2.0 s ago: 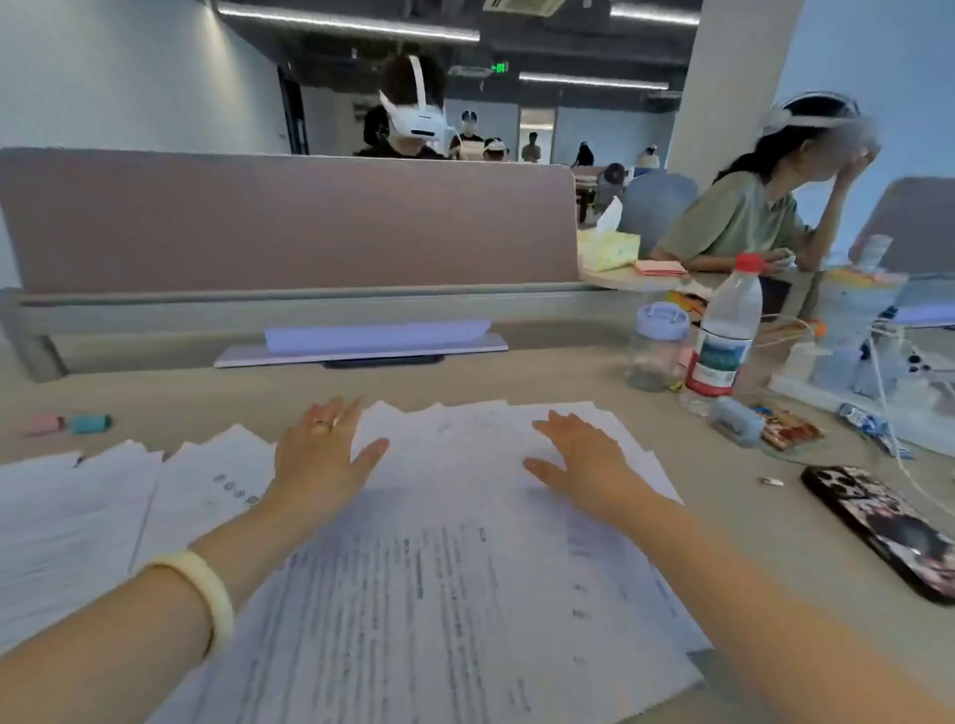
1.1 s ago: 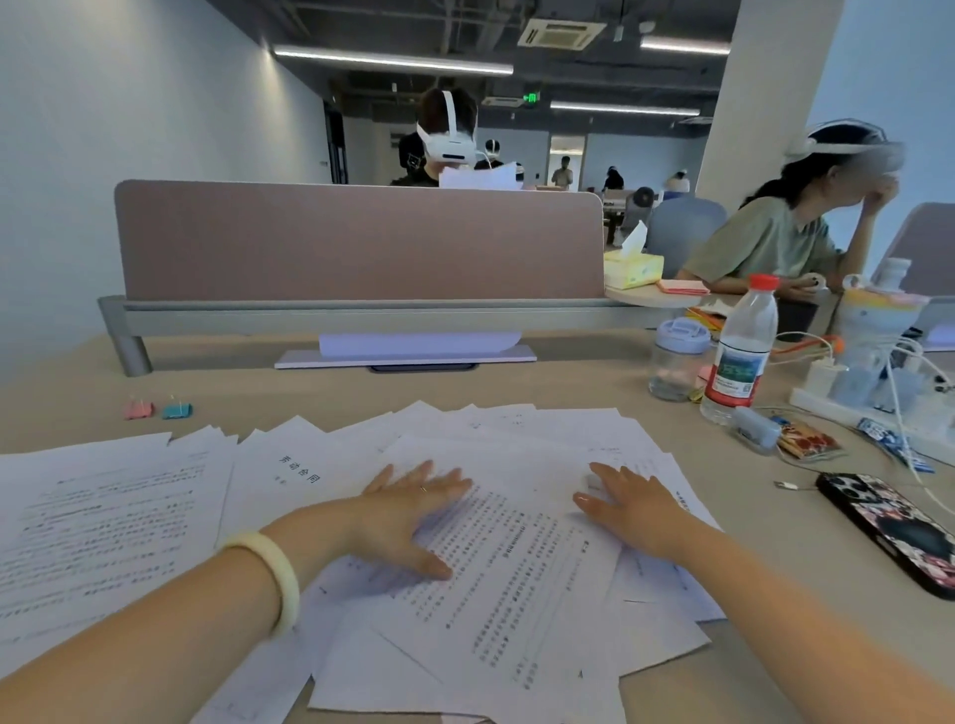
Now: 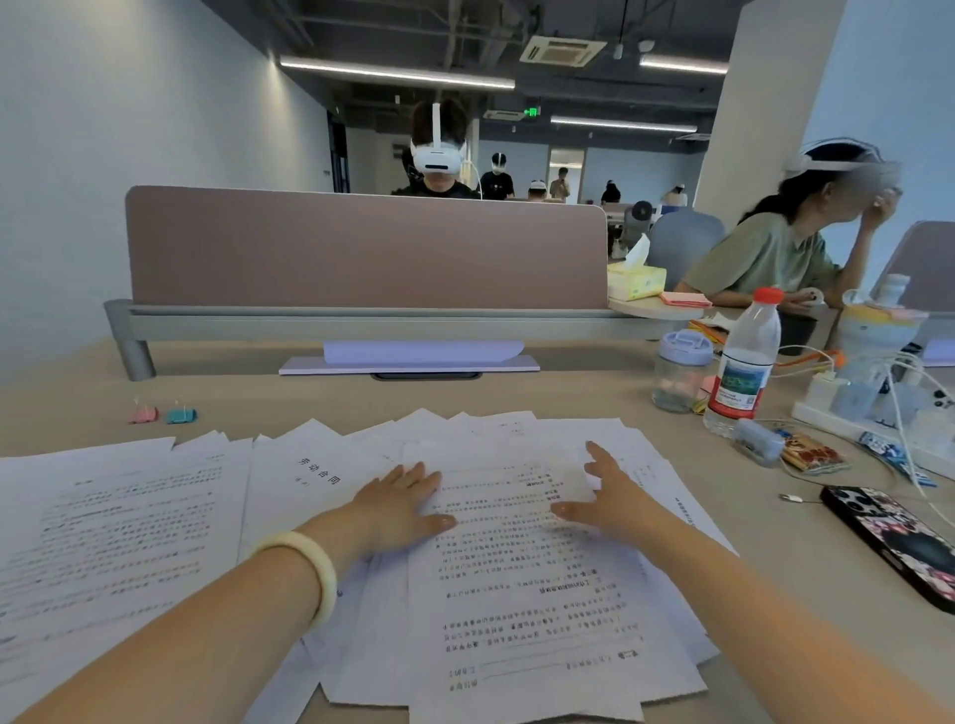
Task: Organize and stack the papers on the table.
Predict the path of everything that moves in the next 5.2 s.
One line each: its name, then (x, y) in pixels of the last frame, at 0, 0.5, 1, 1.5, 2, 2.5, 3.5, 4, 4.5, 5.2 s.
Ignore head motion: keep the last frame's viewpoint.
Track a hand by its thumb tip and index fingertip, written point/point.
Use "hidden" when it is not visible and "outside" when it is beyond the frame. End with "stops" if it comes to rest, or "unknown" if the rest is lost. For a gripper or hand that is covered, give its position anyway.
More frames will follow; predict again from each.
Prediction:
stack of printed white papers: (522, 567) (533, 556) (575, 552) (522, 548) (507, 544) (484, 570) (541, 452) (529, 487) (527, 494) (512, 401)
white title page: (306, 508) (361, 553) (388, 556) (396, 552) (503, 548) hidden hidden hidden hidden hidden
left hand: (454, 520)/(437, 470) (381, 496)/(360, 458) (412, 520)/(391, 482) (368, 521)/(356, 490) (482, 514)/(464, 473) (468, 541)/(434, 486) (445, 404)/(431, 394) (446, 453)/(447, 428) (421, 451)/(428, 413) (456, 343)/(450, 320)
right hand: (546, 501)/(587, 439) (588, 503)/(590, 475) (636, 503)/(627, 488) (557, 477)/(555, 471) (551, 515)/(543, 495) (537, 473)/(542, 469) (607, 407)/(602, 389) (590, 428)/(578, 408) (584, 441)/(571, 416) (573, 328)/(573, 313)

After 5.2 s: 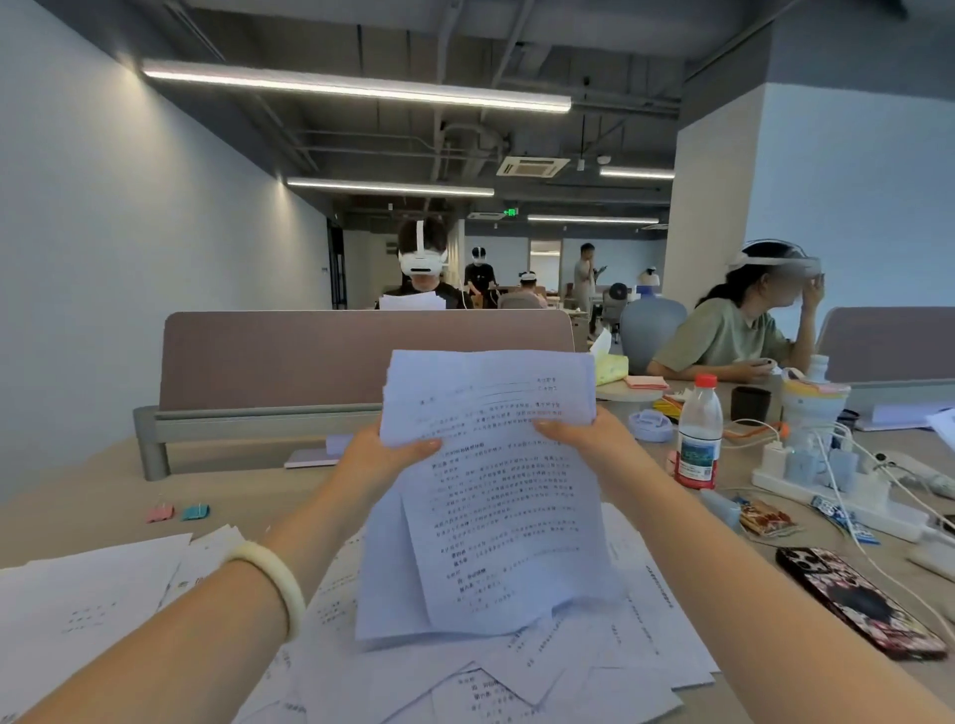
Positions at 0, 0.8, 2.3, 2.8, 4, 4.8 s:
stack of printed white papers: (489, 485) (504, 438) (477, 441) (438, 478) (396, 503) (192, 645)
left hand: (443, 440)/(438, 422) (464, 413)/(457, 403) (419, 426)/(403, 416) (360, 471)/(365, 455) (152, 651)/(107, 623) (58, 649)/outside
right hand: (534, 424)/(534, 411) (558, 383)/(562, 383) (534, 422)/(530, 407) (502, 463)/(494, 450) (460, 472)/(457, 446) (271, 596)/(304, 570)

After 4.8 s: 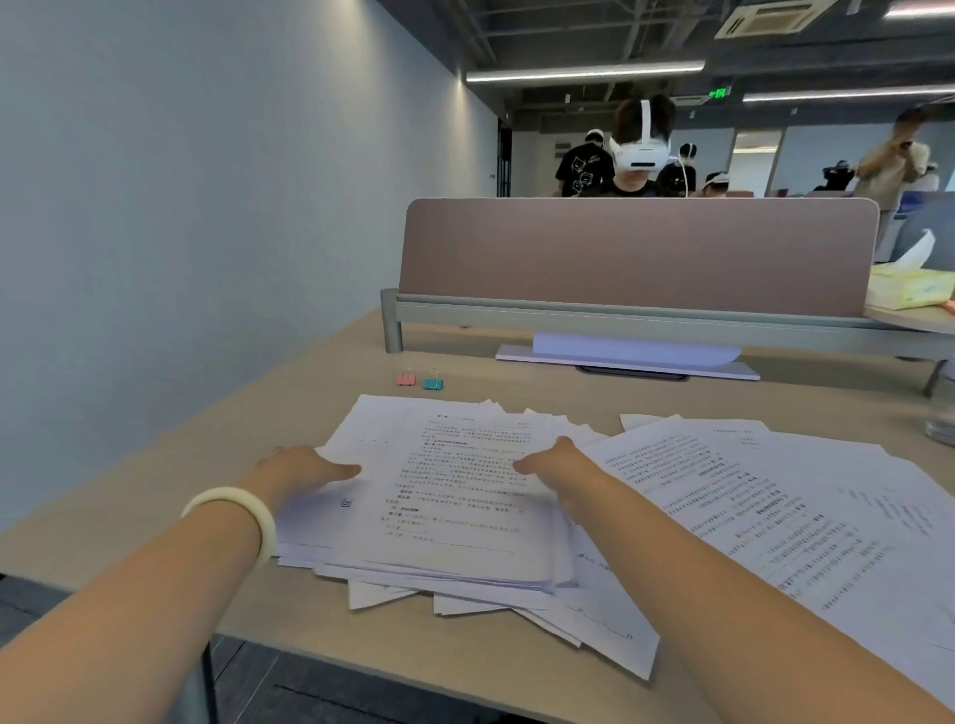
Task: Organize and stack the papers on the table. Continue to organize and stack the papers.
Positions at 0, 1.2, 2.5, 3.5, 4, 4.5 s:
stack of printed white papers: (455, 490) (646, 448) (758, 398) (748, 401) (776, 561) (775, 572)
left hand: (368, 467)/(309, 458) (559, 440)/(549, 438) (701, 392)/(694, 375) (694, 369)/(690, 346) (620, 522)/(573, 459) (626, 534)/(554, 441)
right hand: (522, 467)/(543, 452) (720, 463)/(704, 426) (871, 301)/outside (824, 387)/(818, 379) (807, 501)/(832, 473) (809, 524)/(826, 485)

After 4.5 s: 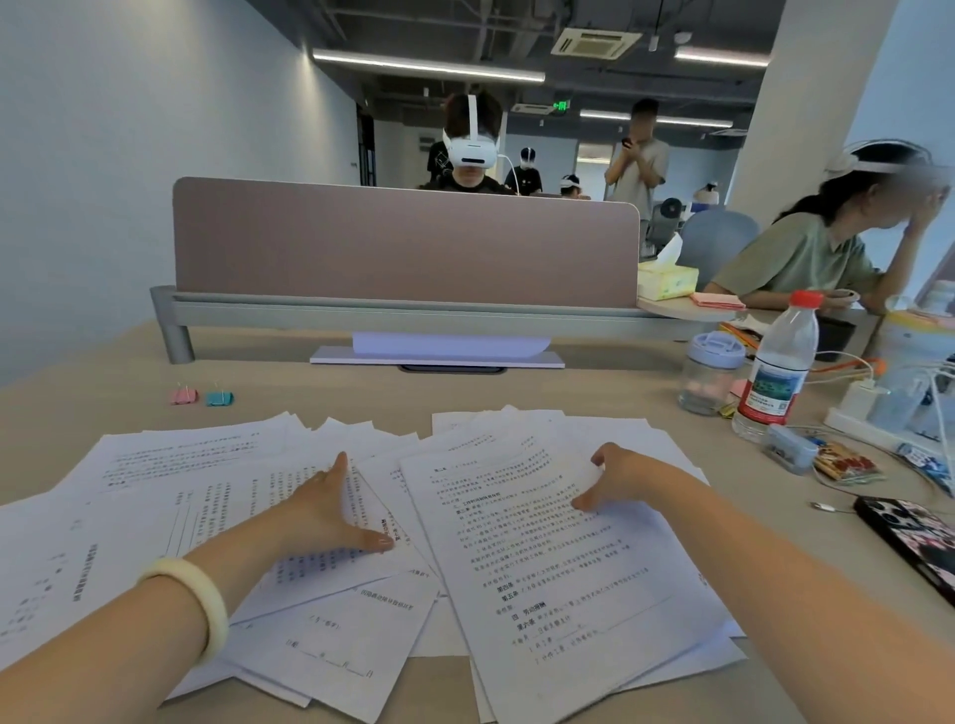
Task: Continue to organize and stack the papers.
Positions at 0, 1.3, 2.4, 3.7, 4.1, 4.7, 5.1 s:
stack of printed white papers: (552, 552) (544, 470) (402, 562) (286, 248) (442, 475) (469, 497) (457, 436)
left hand: (400, 548)/(343, 454) (307, 526)/(280, 514) (328, 515)/(293, 502) (206, 250)/(187, 223) (381, 447)/(373, 439) (400, 482)/(394, 470) (404, 436)/(400, 400)
right hand: (574, 503)/(594, 463) (613, 471)/(609, 454) (470, 529)/(488, 509) (548, 533)/(555, 492) (590, 416)/(591, 445) (539, 462)/(545, 473) (528, 426)/(529, 416)

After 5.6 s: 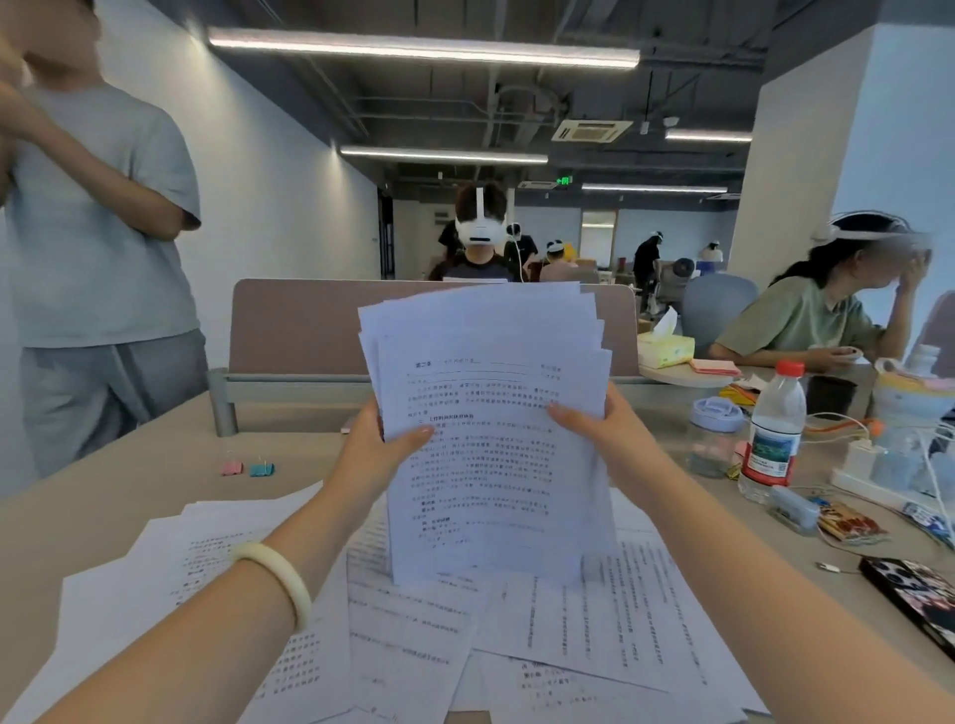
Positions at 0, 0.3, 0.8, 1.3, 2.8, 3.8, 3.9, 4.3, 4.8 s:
stack of printed white papers: (489, 436) (498, 442) (494, 454) (500, 438) (214, 622) (402, 593) (413, 592) (398, 584) (348, 572)
left hand: (433, 422)/(419, 393) (444, 403)/(442, 387) (445, 441)/(441, 422) (456, 457)/(448, 434) (133, 604)/(102, 594) (351, 579)/(344, 558) (362, 577)/(339, 548) (342, 574)/(336, 549) (283, 574)/(291, 543)
right hand: (543, 405)/(557, 379) (545, 407)/(544, 402) (550, 437)/(546, 423) (557, 448)/(560, 430) (291, 587)/(316, 548) (468, 586)/(485, 571) (470, 585)/(490, 568) (454, 580)/(469, 535) (552, 646)/(555, 560)

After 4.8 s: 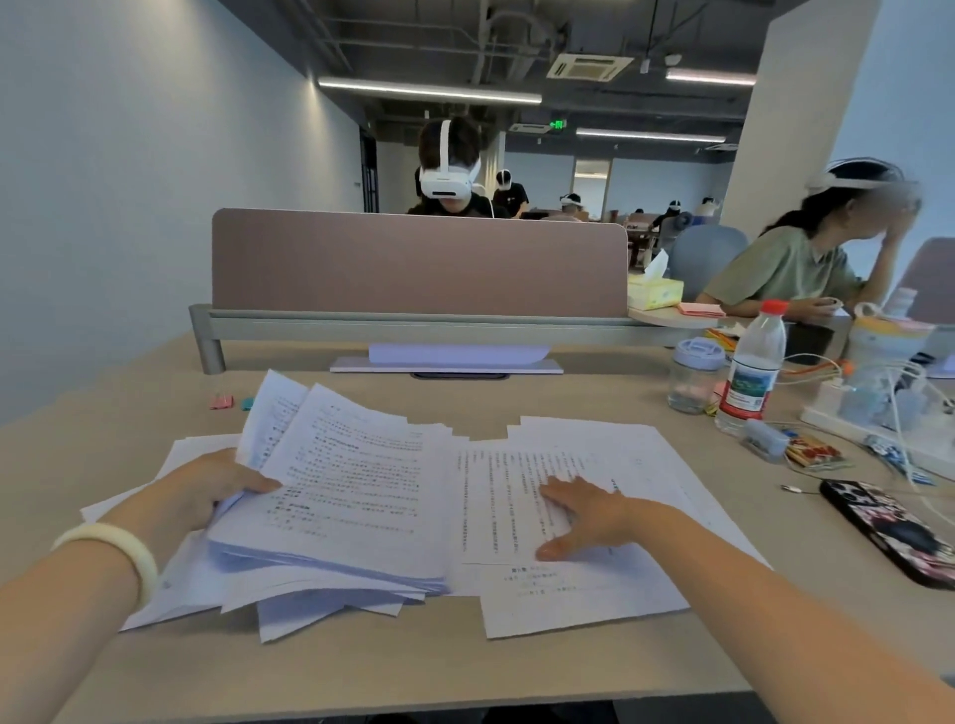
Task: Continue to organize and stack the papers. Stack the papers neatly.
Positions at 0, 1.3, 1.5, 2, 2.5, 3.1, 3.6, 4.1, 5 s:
stack of printed white papers: (343, 493) (554, 527) (548, 525) (531, 537) (468, 459) (478, 467) (522, 467) (520, 474) (523, 510)
white sheet with dense printed text: hidden hidden hidden hidden (392, 602) (392, 602) (406, 610) (340, 569) (460, 459)
left hand: (280, 492)/(286, 467) (526, 486)/(513, 454) (516, 487)/(506, 471) (511, 493)/(509, 470) (408, 437)/(409, 421) (406, 435)/(402, 425) (371, 536)/(366, 506) (323, 459)/(337, 466) (468, 432)/(471, 373)
right hand: (536, 552)/(541, 482) (650, 515)/(677, 470) (645, 514)/(675, 472) (631, 508)/(670, 475) (578, 439)/(611, 437) (523, 454)/(520, 440) (555, 453)/(566, 437) (580, 484)/(578, 458) (571, 431)/(560, 444)

